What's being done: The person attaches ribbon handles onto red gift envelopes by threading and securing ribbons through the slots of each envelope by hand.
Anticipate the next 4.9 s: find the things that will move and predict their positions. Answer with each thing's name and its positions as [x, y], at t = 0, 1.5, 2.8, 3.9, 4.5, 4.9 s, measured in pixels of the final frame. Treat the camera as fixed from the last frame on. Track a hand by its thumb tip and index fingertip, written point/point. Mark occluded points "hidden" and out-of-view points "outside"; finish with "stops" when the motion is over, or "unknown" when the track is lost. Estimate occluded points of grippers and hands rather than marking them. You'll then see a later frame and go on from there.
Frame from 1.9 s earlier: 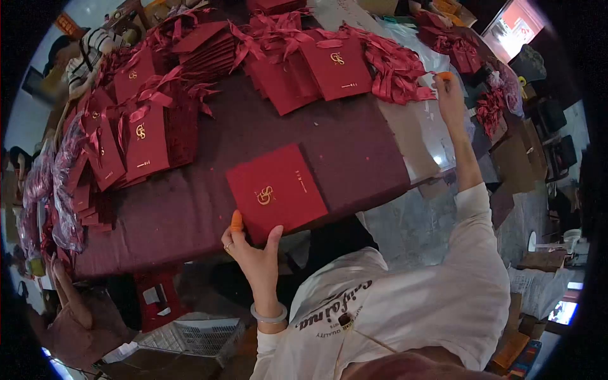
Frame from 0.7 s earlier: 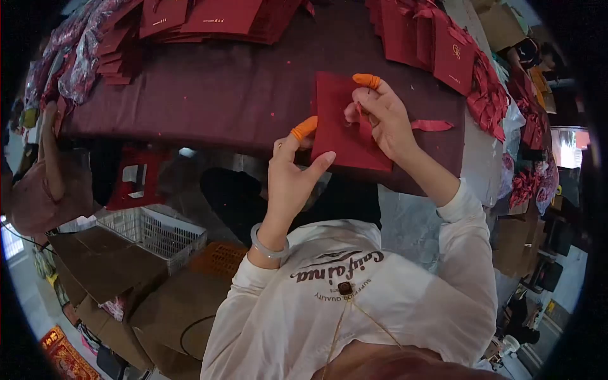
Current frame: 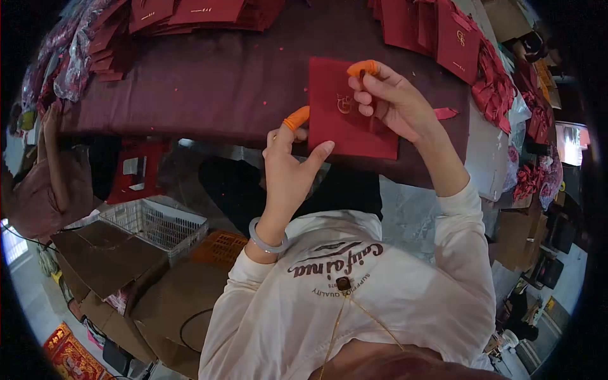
red gift envelope with gold logo: [351, 109] [350, 105] [345, 102] [345, 109] [361, 111] [367, 114]
red satin ribbon: [437, 114] [403, 102] [398, 100] [403, 97] [420, 99] [385, 117]
left hand: [326, 145]/[307, 115] [325, 148]/[308, 124] [323, 147]/[308, 123] [325, 148]/[309, 127] [334, 152]/[324, 131] [339, 149]/[335, 136]
right hand: [368, 74]/[349, 69] [336, 137]/[335, 126] [338, 152]/[330, 140] [335, 137]/[334, 127] [366, 122]/[342, 101] [366, 95]/[347, 92]

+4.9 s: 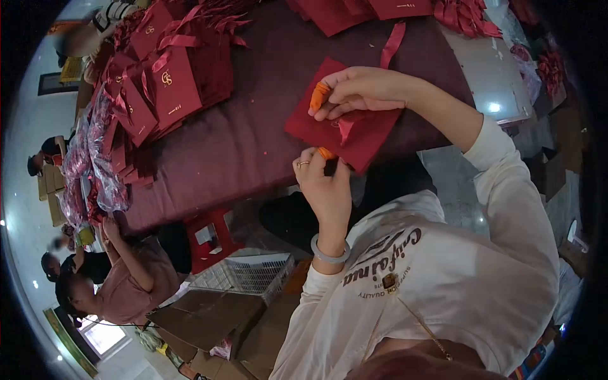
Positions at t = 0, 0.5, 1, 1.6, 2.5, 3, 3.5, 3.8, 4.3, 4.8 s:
red gift envelope with gold logo: [346, 115] [344, 127] [336, 131] [334, 129] [330, 141] [328, 142] [319, 143] [320, 141] stops
red satin ribbon: [366, 106] [360, 125] [337, 145] [356, 121] [357, 117] [338, 151] [336, 151] [335, 154] [332, 157] [327, 162]
left hand: [343, 159]/[331, 150] [326, 178]/[320, 177] [294, 212]/[286, 215] [304, 140]/[272, 138] [300, 155]/[287, 151] [296, 152]/[288, 144] [288, 148]/[283, 137] [288, 149]/[282, 137] [291, 150]/[282, 138] [294, 151]/[282, 141]
right hand: [333, 101]/[316, 108] [323, 106]/[311, 113] [322, 125]/[312, 119] [373, 57]/[387, 56] [362, 69]/[374, 57] [307, 113]/[302, 106] [293, 119]/[285, 112] [294, 129]/[285, 120] [297, 132]/[291, 125] [304, 139]/[289, 134]

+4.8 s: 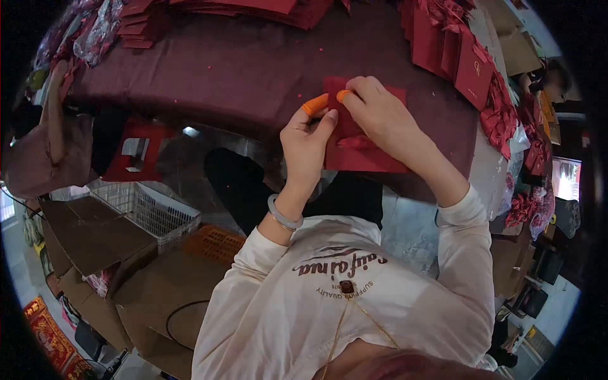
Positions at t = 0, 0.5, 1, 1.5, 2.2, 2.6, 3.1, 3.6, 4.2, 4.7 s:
red gift envelope with gold logo: [365, 126] [366, 124] [369, 127] [367, 127] [377, 143] [368, 146] [367, 151] [373, 146] [369, 145] [365, 143]
red satin ribbon: [359, 143] [370, 140] [372, 141] [371, 141] [395, 140] [385, 147] [374, 143] [364, 156] [352, 149] [334, 144]
left hand: [334, 114]/[326, 99] [335, 116]/[326, 99] [337, 116]/[329, 101] [337, 115]/[329, 100] [351, 127]/[344, 109] [331, 125]/[334, 115] [308, 149]/[303, 147] [310, 160]/[309, 152] [309, 162]/[321, 168] [275, 173]/[284, 171]
right hand: [354, 112]/[349, 98] [348, 107]/[344, 98] [356, 109]/[345, 98] [347, 107]/[342, 94] [394, 80]/[366, 79] [396, 82]/[366, 82] [392, 83]/[363, 84] [369, 125]/[362, 98] [375, 141]/[351, 104] [369, 128]/[356, 105]

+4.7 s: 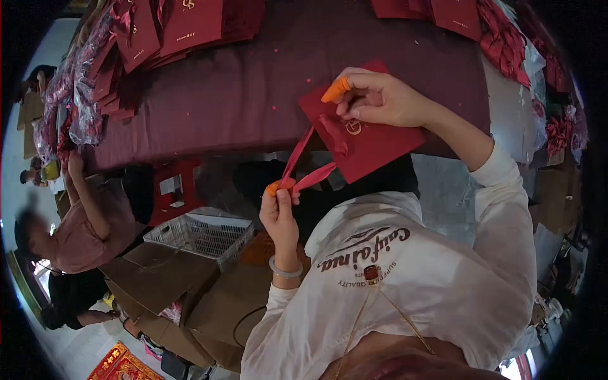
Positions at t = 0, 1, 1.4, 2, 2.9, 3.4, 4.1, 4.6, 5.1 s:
red gift envelope with gold logo: [362, 123] [357, 128] [358, 123] [326, 78] [326, 78] [332, 85] [326, 93] [325, 79] [312, 74]
red satin ribbon: [333, 135] [324, 148] [330, 153] [256, 79] stops
red satin ribbon: hidden hidden hidden hidden [342, 124] [344, 129] [392, 90] [405, 102] [410, 113]
left hand: [279, 188]/[289, 181] [275, 177]/[257, 160] [317, 144]/[333, 131] [252, 126]/[236, 117] [208, 109]/[193, 114] [303, 111]/[283, 100] [303, 136]/[282, 112] [305, 130]/[283, 113] [294, 128]/[278, 114]
right hand: [349, 115]/[327, 97] [344, 121]/[325, 109] [523, 68]/[521, 57] [531, 85]/[534, 77] [347, 111]/[341, 102] [346, 115]/[339, 104] [551, 73]/[523, 46] [310, 119]/[306, 110] [303, 115]/[303, 107]

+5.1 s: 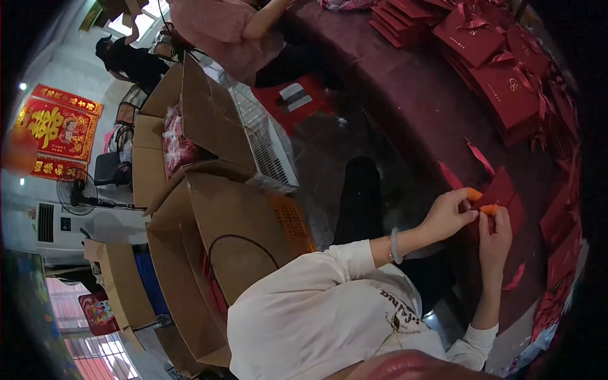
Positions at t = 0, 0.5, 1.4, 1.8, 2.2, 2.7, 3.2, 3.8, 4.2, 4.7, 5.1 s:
red gift envelope with gold logo: [498, 202] [500, 206] [495, 215] [498, 210] [499, 204] [499, 201] [500, 210] [495, 223] stops
red satin ribbon: [514, 277] [515, 279] [498, 275] [506, 278] [513, 280] [524, 283] [523, 284] [526, 282] [532, 252] [513, 242] [513, 242]
left hand: [474, 213]/[475, 195] [475, 210]/[477, 197] [473, 216]/[476, 204] [474, 215]/[477, 202] [476, 211]/[477, 199] [477, 213]/[478, 204] [476, 227]/[482, 210] [469, 218]/[481, 209] [447, 206]/[457, 202] [447, 178]/[453, 162] [481, 205]/[489, 181]
right hand: [485, 215]/[488, 212] [481, 217]/[486, 211] [483, 217]/[487, 211] [482, 218]/[485, 213] [487, 216]/[489, 208] [486, 222]/[487, 214] [488, 229]/[497, 211] [481, 242]/[495, 212] [480, 243]/[497, 208] [480, 237]/[498, 207] [501, 247]/[509, 220]

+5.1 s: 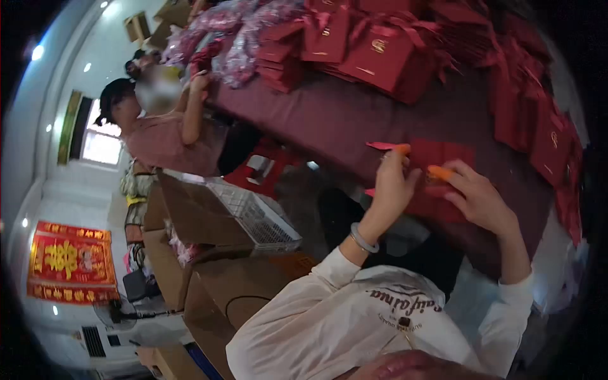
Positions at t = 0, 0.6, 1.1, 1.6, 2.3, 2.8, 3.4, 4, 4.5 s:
red gift envelope with gold logo: [441, 179] [441, 190] [447, 200] [450, 205] [454, 204] [452, 201] [458, 172] [457, 174] [450, 198]
red satin ribbon: [382, 146] [382, 146] [382, 146] [382, 146] [382, 146] [382, 146] [399, 171] [397, 181] [407, 158]
red satin ribbon: [439, 191] [447, 179] [458, 193] [442, 204] [465, 178] [449, 213] [474, 201] [483, 201] [461, 193]
left hand: [415, 172]/[406, 148] [420, 175]/[414, 161] [425, 176]/[424, 164] [429, 181]/[428, 168] [434, 190]/[430, 174] [430, 190]/[426, 176] [439, 204]/[435, 192] [435, 210]/[431, 190] [428, 181]/[426, 166]
right hand: [448, 198]/[436, 170] [496, 142]/[483, 131] [459, 165]/[453, 158] [448, 176]/[447, 170] [449, 182]/[451, 170] [447, 191]/[449, 180] [460, 203]/[464, 195] [453, 201]/[467, 179] [445, 176]/[445, 157]

